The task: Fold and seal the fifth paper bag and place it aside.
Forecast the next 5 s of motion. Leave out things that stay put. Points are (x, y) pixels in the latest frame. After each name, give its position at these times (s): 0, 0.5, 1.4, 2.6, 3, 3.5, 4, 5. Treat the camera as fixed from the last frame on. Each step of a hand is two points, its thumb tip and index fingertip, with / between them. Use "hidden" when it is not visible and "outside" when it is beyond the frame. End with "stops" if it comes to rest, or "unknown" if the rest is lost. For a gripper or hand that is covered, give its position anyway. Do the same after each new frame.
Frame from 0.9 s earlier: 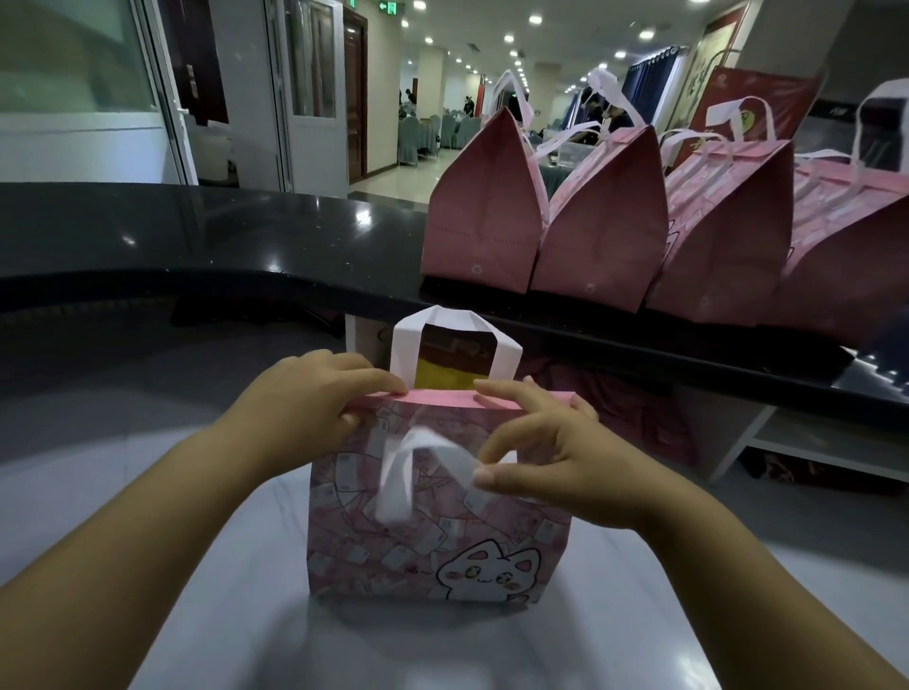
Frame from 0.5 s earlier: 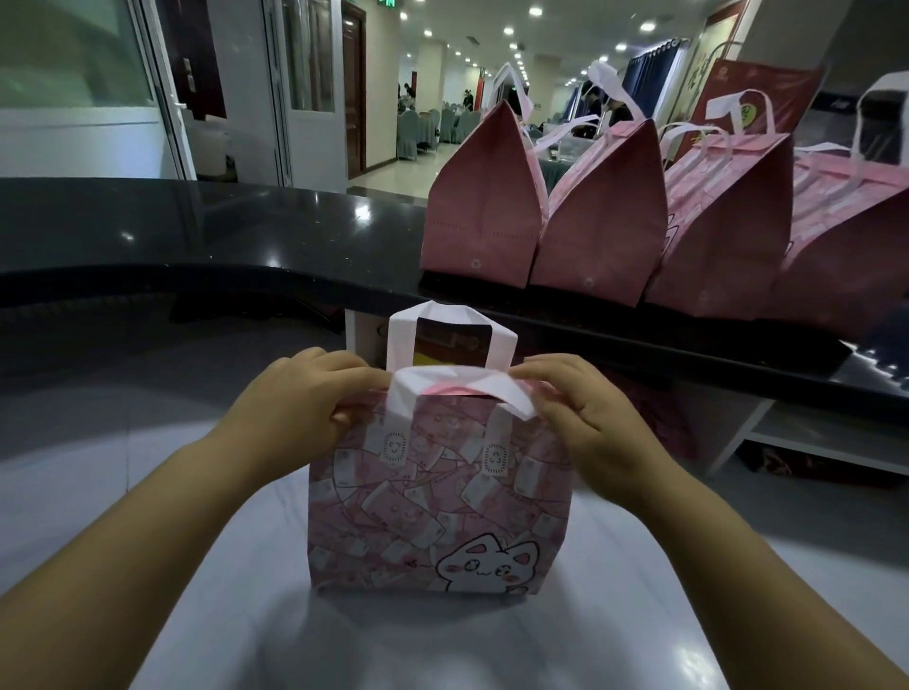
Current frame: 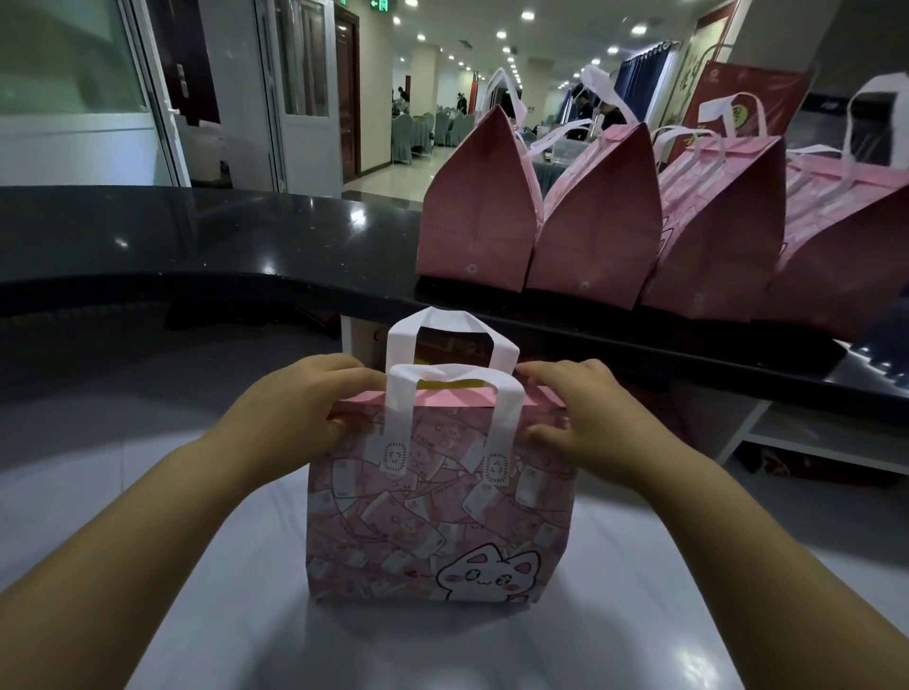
pink cat-print bag with white handles: (440, 497) (437, 501) (429, 496) (428, 491) (434, 471) (377, 298) (297, 138) (332, 182)
left hand: (362, 412)/(389, 381) (357, 435)/(374, 409) (388, 405)/(375, 391) (361, 401)/(361, 388) (335, 387)/(347, 373) (189, 193)/(225, 140) (176, 21)/outside (301, 178)/(305, 157)
right hand: (523, 422)/(512, 360) (530, 432)/(518, 412) (495, 401)/(505, 401) (525, 417)/(520, 409) (535, 394)/(529, 386) (491, 186)/(493, 174) (412, 8)/(422, 18) (321, 90)/(334, 83)

